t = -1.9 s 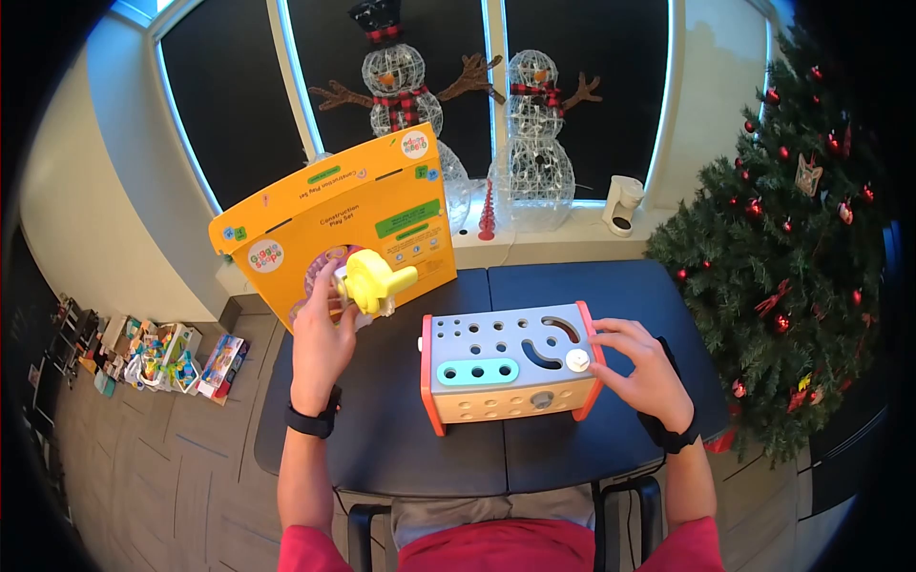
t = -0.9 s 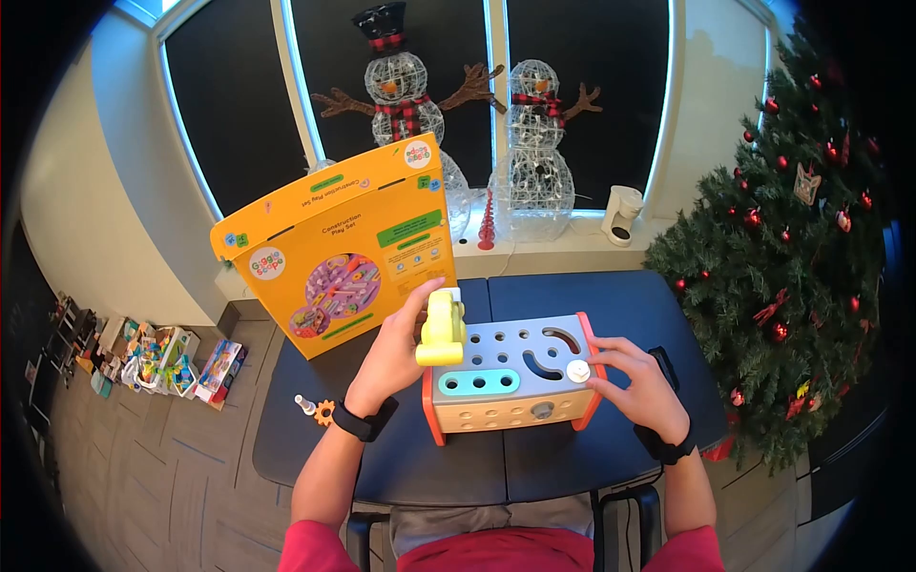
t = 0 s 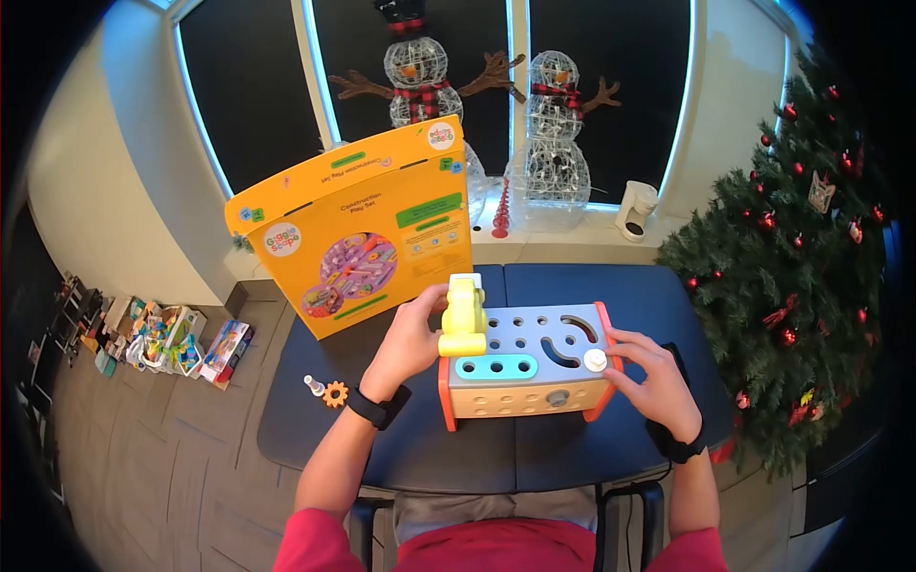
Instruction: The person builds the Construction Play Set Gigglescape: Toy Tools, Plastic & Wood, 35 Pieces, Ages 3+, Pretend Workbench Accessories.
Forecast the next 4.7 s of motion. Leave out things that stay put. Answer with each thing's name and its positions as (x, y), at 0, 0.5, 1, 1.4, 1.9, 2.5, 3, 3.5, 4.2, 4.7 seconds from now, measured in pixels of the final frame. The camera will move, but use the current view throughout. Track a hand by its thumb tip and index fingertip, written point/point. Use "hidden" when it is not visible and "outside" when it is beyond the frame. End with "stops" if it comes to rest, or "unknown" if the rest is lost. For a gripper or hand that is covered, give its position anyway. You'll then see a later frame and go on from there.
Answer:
orange toy gear: (335, 393) (340, 392) (343, 391) (350, 380) (436, 410) (499, 420) (518, 401) stops
white toy bolt: (313, 385) (313, 385) (313, 385) (313, 385) (313, 385) (313, 385) (315, 385) (316, 386) (331, 375) (360, 391)
left hand: (466, 328)/(458, 287) (364, 354)/(353, 326) (340, 402)/(337, 382) (359, 392)/(351, 367) (446, 422)/(433, 385) (496, 438)/(497, 404) (357, 373)/(351, 356) (314, 383)/(312, 370) (334, 375)/(331, 363) (366, 390)/(370, 365)
right hand: (606, 373)/(608, 350) (636, 359)/(639, 333) (644, 362)/(647, 339) (639, 365)/(641, 342) (556, 406)/(558, 387) (508, 425)/(510, 406) (533, 405)/(534, 385) (532, 402)/(531, 390) stops

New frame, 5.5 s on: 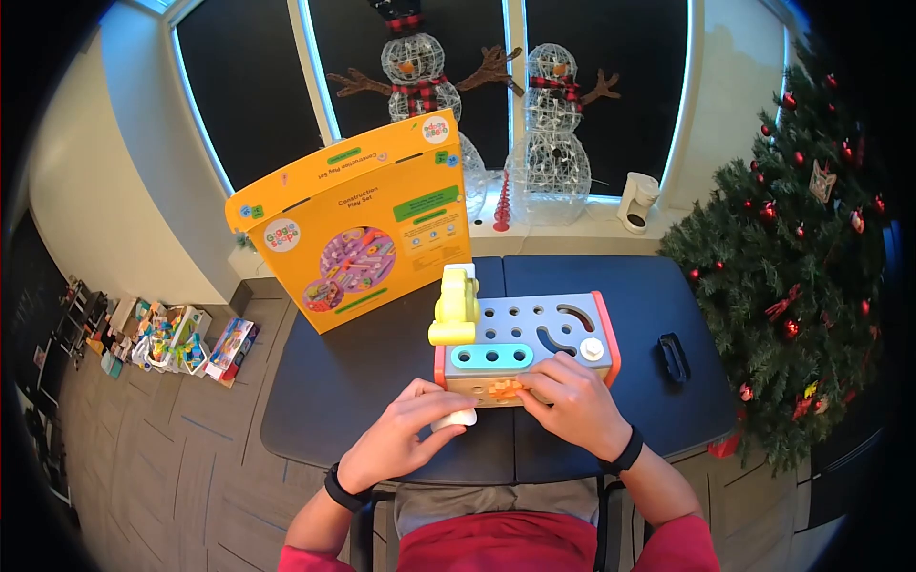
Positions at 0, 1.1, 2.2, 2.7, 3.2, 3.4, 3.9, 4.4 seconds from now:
white toy bolt: (455, 419) (494, 411) (504, 405) (505, 410) (506, 406) (505, 405) (505, 403) (507, 417)
left hand: (462, 428)/(475, 400) (482, 438)/(496, 420) (495, 430)/(507, 419) (497, 423)/(499, 401) (494, 417)/(453, 353) (494, 415)/(452, 345) (495, 412)/(451, 345) (445, 355)/(429, 300)
right hand: (523, 389)/(527, 382) (521, 391)/(524, 382) (518, 394)/(519, 384) (520, 394)/(522, 385) (517, 394)/(521, 386) (522, 394)/(526, 382) (515, 406)/(538, 358) (553, 379)/(557, 344)

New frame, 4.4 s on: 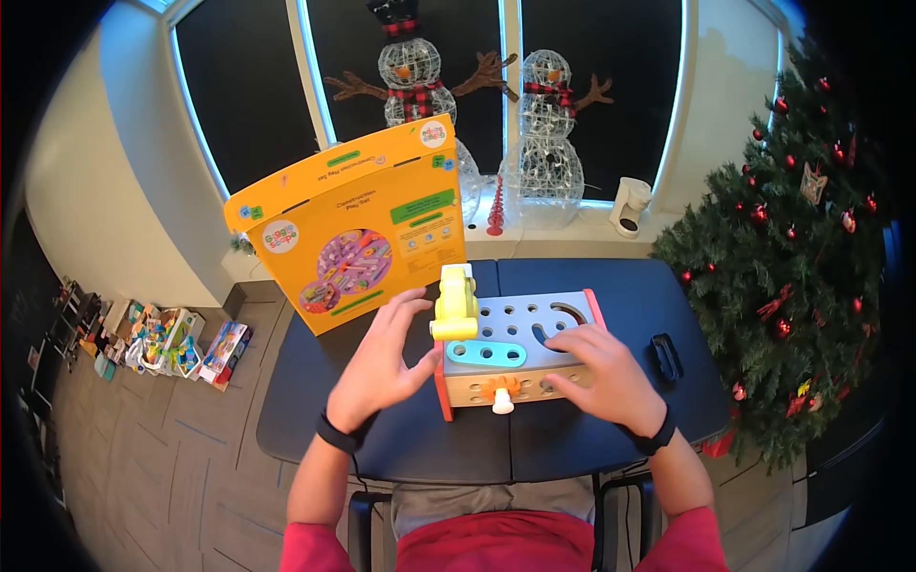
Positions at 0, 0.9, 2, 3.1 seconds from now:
yellow toy circular saw: (455, 302) (455, 302) (469, 323) (476, 310)
left hand: (443, 354)/(427, 300) (460, 374)/(443, 303) (454, 329)/(452, 307) (452, 322)/(452, 298)
right hand: (549, 376)/(552, 342) (537, 320)/(539, 279) (499, 369)/(486, 350) (519, 347)/(499, 312)

